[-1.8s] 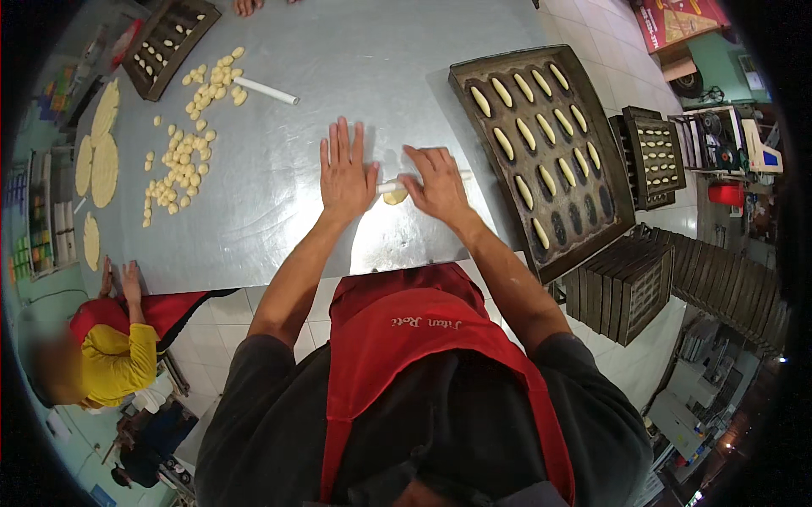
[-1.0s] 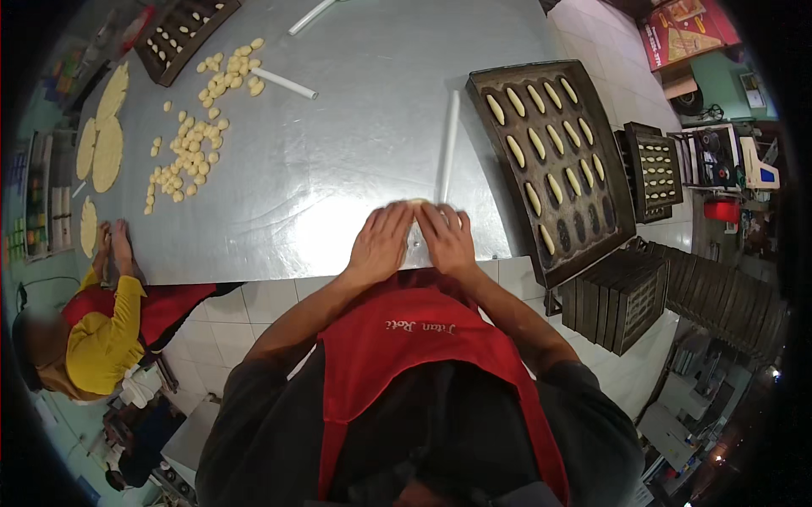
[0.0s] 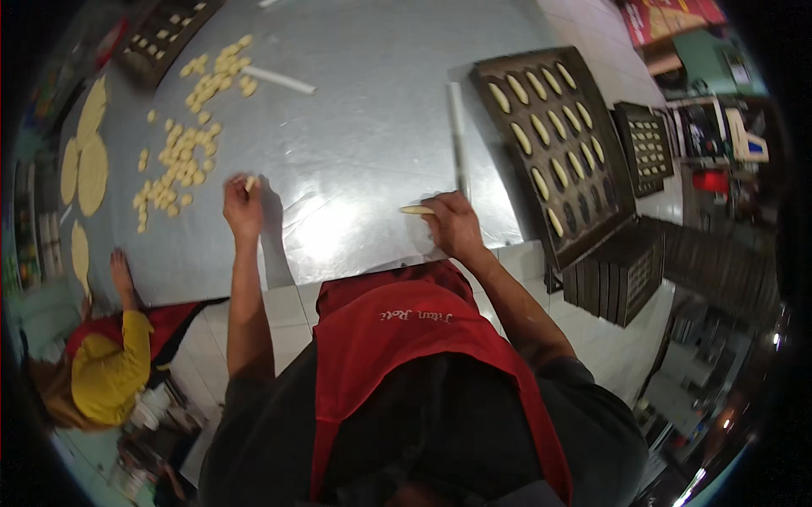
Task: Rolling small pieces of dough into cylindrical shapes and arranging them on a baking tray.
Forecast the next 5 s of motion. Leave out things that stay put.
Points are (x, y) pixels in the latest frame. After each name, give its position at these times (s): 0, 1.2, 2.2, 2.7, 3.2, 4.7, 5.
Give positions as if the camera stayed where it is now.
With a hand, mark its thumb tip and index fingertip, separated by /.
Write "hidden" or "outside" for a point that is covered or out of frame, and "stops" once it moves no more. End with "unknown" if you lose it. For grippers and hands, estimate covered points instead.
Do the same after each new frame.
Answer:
white rolling pin: (458, 139) (441, 183) (459, 152) (459, 152) (459, 152) (459, 175) (487, 145)
small dough piece: (417, 209) (569, 209) stops
small dough piece: (250, 184) (411, 189) hidden hidden (431, 191) (587, 201) (587, 201)
small dough piece: hidden hidden hidden hidden (341, 189) (424, 187) (426, 189)
left hand: (255, 181)/(244, 179) (397, 173)/(388, 135) (400, 224)/(399, 207) (204, 179)/(200, 192) (338, 187)/(332, 182) (423, 232)/(423, 198) (422, 218)/(419, 189)
right hand: (425, 218)/(425, 198) (429, 189)/(426, 165) (401, 185)/(402, 170) (377, 168)/(387, 137) (451, 197)/(451, 187) (448, 188)/(452, 171) (437, 208)/(427, 187)

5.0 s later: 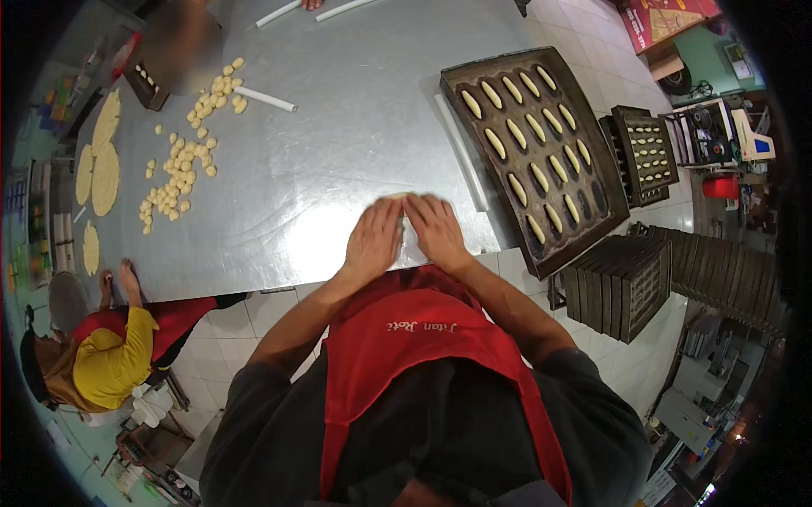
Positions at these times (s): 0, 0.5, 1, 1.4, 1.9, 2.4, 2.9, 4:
white rolling pin: (462, 151) (462, 151) (462, 151) (462, 151) (460, 150) (418, 189) (453, 167) (453, 167)
small dough piece: (401, 196) (404, 204) (406, 212) (579, 174) (591, 205) stops
small dough piece: hidden hidden (282, 172) (337, 194) (399, 199) (405, 194) (406, 198) (401, 212)
left hand: (400, 226)/(397, 197) (268, 189)/(262, 182) (283, 171)/(279, 169) (342, 194)/(340, 186) (399, 203)/(399, 185) (386, 175)/(375, 138) (405, 216)/(400, 185) (329, 224)/(321, 206)
right hand: (415, 216)/(404, 195) (375, 234)/(387, 193) (403, 213)/(403, 192) (583, 190)/(595, 184) (457, 177)/(462, 156) (411, 192)/(415, 172) (423, 203)/(417, 182) (398, 226)/(403, 196)

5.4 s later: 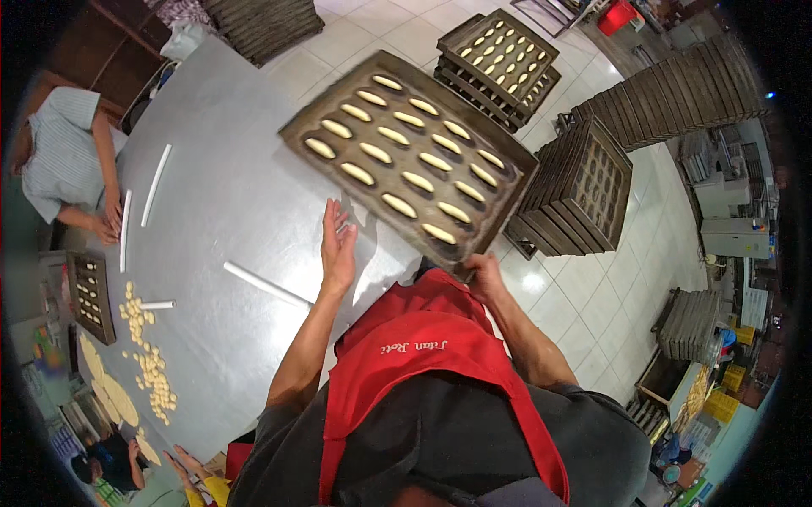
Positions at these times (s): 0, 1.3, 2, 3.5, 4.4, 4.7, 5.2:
white rolling pin: (270, 286) (270, 286) (270, 286) (270, 286) (252, 330) (219, 348) (204, 386)
dark molded baking tray: (409, 155) (508, 47) stops
dark molded baking tray: (599, 183) (599, 183) (641, 158) (313, 211) (288, 234) stops
small dough piece: hidden hidden hidden hidden (182, 349) (230, 357) (229, 361)
left hand: (350, 225)/(324, 202) (351, 194)/(312, 192) (405, 239)/(375, 226) (330, 414)/(314, 416) (185, 348)/(184, 348) (247, 361)/(235, 350) (236, 361)/(209, 350)
right hand: (463, 263)/(457, 248) (556, 179)/(563, 170) (671, 142)/(670, 148) (352, 278)/(359, 271) (297, 324)/(273, 309) (256, 328)/(240, 318) (246, 350)/(235, 341)

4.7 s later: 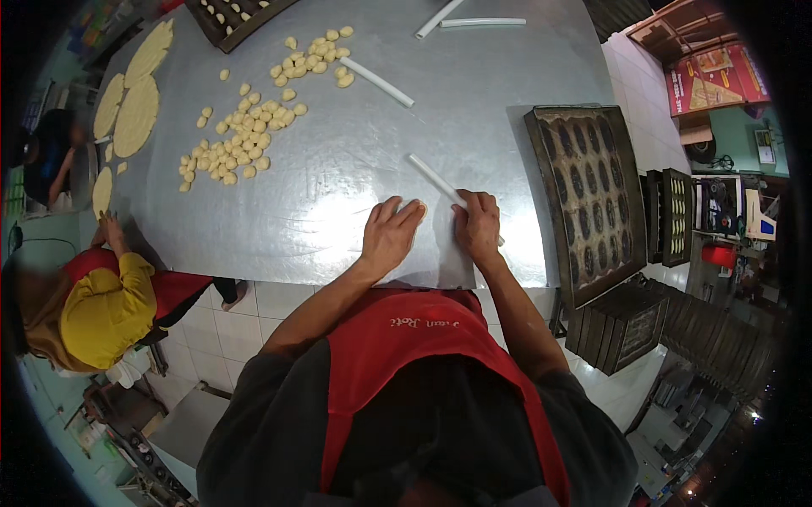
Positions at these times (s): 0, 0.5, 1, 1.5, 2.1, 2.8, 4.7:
white rolling pin: (454, 196) (442, 220) (500, 160) (500, 160) (500, 160) (523, 155) (521, 141)
small dough piece: (420, 208) (414, 211) (420, 230) (419, 225) (417, 219) (548, 140) (548, 140)
small dough piece: hidden hidden hidden hidden (292, 205) (436, 206) (422, 218)
left hand: (417, 225)/(420, 206) (403, 214)/(390, 177) (417, 237)/(407, 209) (303, 219)/(292, 209) (297, 202)/(285, 196) (426, 210)/(425, 192) (304, 180)/(296, 178)
right hand: (459, 210)/(460, 189) (433, 217)/(434, 200) (430, 229)/(418, 211) (399, 249)/(398, 213) (433, 219)/(431, 204) (495, 169)/(506, 156) (417, 227)/(419, 202)

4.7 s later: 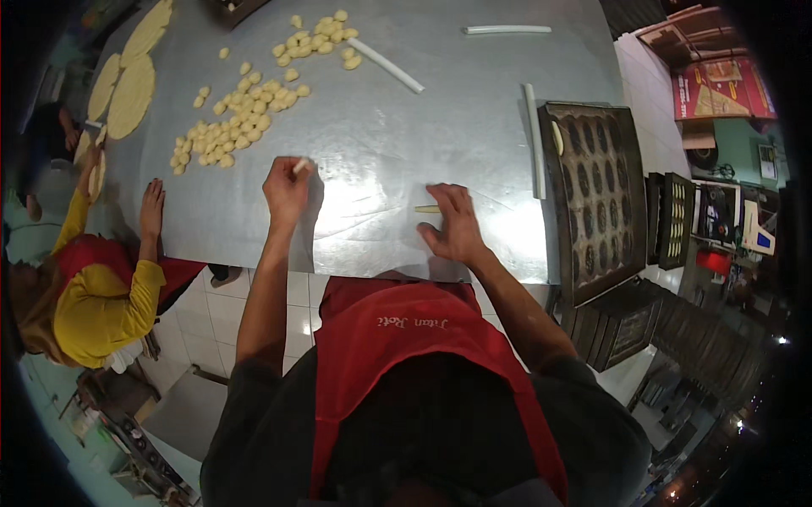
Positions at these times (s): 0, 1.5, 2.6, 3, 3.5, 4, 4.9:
white rolling pin: (535, 139) (455, 213) (536, 148) (536, 148) (536, 148) (469, 201) (522, 132)
small dough piece: (429, 209) (579, 141) stops
small dough piece: (301, 166) (438, 191) (437, 199) (437, 202) (592, 139) stops
small dough piece: hidden hidden hidden (321, 149) (381, 189) (438, 189) (436, 201)
left hand: (307, 162)/(299, 159) (425, 208)/(424, 171) (277, 136)/(272, 122) (325, 149)/(317, 140) (391, 191)/(386, 178) (430, 198)/(432, 160) (430, 238)/(434, 208)
right hand: (422, 218)/(426, 192) (446, 210)/(454, 196) (405, 178)/(428, 143) (452, 207)/(452, 196) (591, 147)/(600, 141) (460, 202)/(459, 188) (447, 223)/(441, 202)

